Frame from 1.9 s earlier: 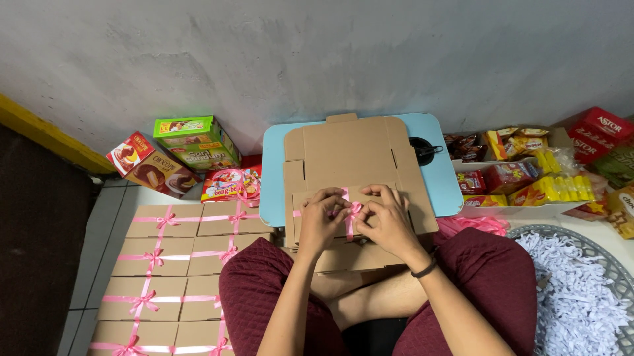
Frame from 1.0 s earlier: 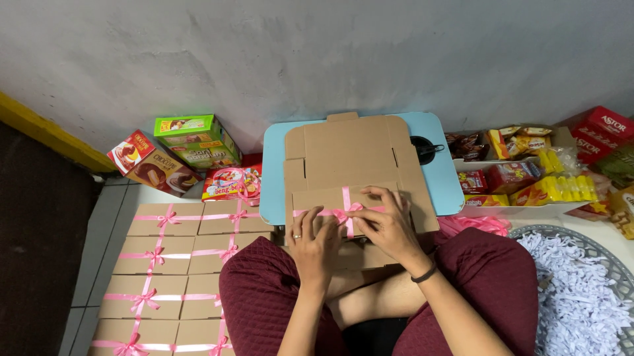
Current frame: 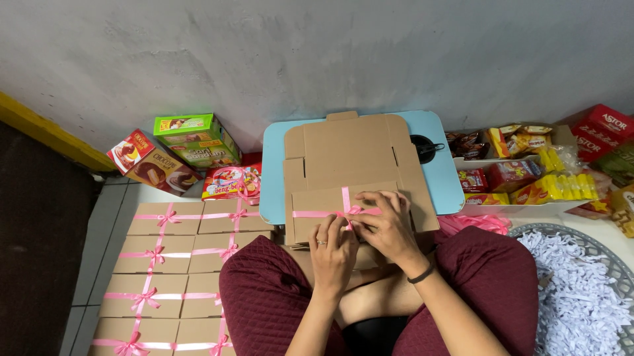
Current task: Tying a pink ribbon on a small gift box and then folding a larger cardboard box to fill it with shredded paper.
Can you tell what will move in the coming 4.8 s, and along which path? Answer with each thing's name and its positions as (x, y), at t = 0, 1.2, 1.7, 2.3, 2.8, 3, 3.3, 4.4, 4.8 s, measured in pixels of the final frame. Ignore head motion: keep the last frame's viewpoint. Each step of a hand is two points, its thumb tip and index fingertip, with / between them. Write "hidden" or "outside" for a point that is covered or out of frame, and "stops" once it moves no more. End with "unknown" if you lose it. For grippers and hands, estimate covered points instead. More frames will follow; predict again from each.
left hand: (349, 229)/(348, 238) (339, 218)/(331, 223) (332, 217)/(328, 210) (340, 226)/(344, 217) (347, 233)/(352, 218) (338, 232)/(337, 219) (315, 242)/(285, 214) (331, 246)/(290, 214) (324, 247)/(292, 216)
right hand: (351, 222)/(351, 221) (352, 225)/(352, 223) (353, 221)/(352, 220) (355, 223)/(354, 223) (362, 216)/(353, 211) (375, 206)/(365, 202) (411, 220)/(413, 201) (388, 236)/(405, 207) (393, 233)/(407, 208)

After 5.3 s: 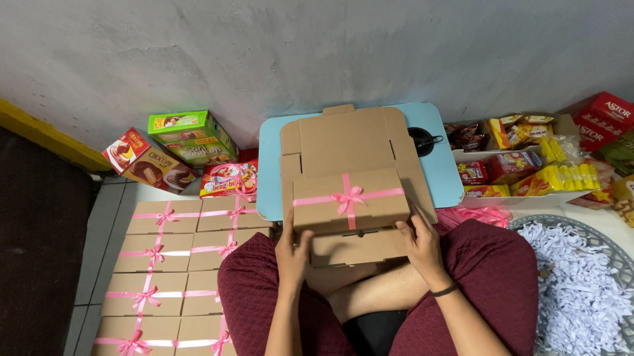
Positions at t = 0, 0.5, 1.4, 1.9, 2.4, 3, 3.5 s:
small cardboard gift box with pink ribbon: (350, 202) (353, 205) (353, 204) (354, 214) (369, 233) (375, 279) (373, 291)
left hand: (310, 230)/(292, 208) (302, 227)/(292, 216) (301, 228)/(283, 206) (290, 232)/(284, 203) (305, 251)/(316, 213) (301, 257)/(351, 237) (289, 255)/(348, 256)
right hand: (396, 223)/(402, 201) (415, 218)/(413, 196) (416, 219)/(426, 191) (417, 222)/(418, 194) (449, 239)/(435, 215) (436, 278)/(455, 244) (438, 295)/(457, 258)

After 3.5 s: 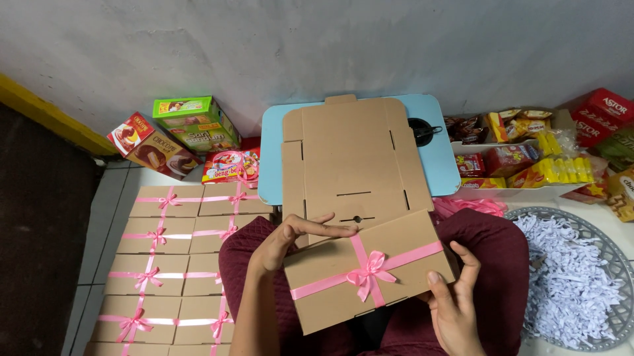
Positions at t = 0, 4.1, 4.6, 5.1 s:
right hand: (432, 279)/(452, 245) (326, 305)/(324, 290) (334, 315)/(328, 294) (420, 255)/(414, 252)

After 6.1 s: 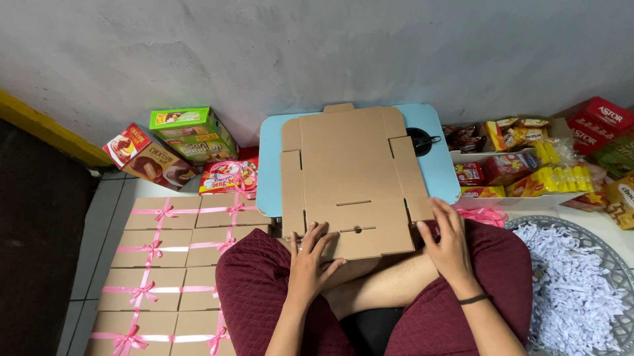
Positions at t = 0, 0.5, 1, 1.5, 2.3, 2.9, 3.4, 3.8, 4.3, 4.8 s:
left hand: (346, 262)/(336, 234) (303, 225)/(287, 205) (305, 214)/(285, 195) (307, 214)/(284, 195) (300, 213)/(281, 193) (299, 215)/(292, 202) (328, 223)/(319, 200) (278, 217)/(285, 200) (284, 214)/(289, 203) (289, 215)/(292, 206)
right hand: (417, 228)/(427, 204) (422, 216)/(430, 196) (422, 206)/(425, 188) (393, 215)/(397, 186) (393, 216)/(392, 190) (393, 215)/(391, 190) (396, 214)/(395, 189) (424, 206)/(418, 194) (389, 249)/(389, 218) (388, 241)/(385, 229)

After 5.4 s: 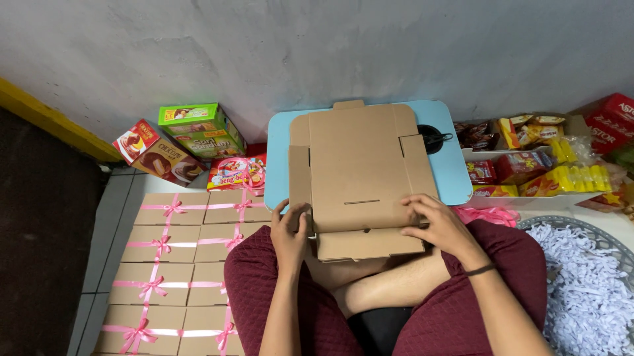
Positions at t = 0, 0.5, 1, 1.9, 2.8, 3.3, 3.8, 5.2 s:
right hand: (407, 233)/(411, 219) (395, 178)/(412, 181) (451, 195)/(413, 199) (423, 219)/(425, 203) (419, 223)/(425, 208) (424, 195)/(429, 188) (424, 170)/(425, 151) (417, 179)/(418, 136)

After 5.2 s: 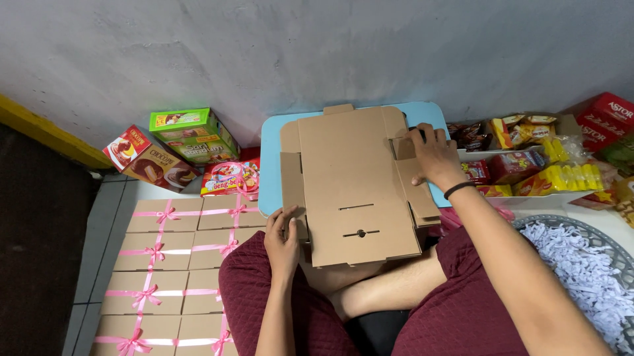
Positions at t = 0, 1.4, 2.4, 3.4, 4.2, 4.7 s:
left hand: (294, 221)/(298, 206) (294, 192)/(301, 162) (301, 228)/(284, 194) (287, 167)/(276, 152) (301, 148)/(280, 141) (301, 146)/(282, 137)
right hand: (412, 182)/(411, 139) (411, 182)/(417, 155) (410, 180)/(416, 153) (403, 168)/(406, 125) (389, 130)/(406, 119) (377, 139)/(378, 121)

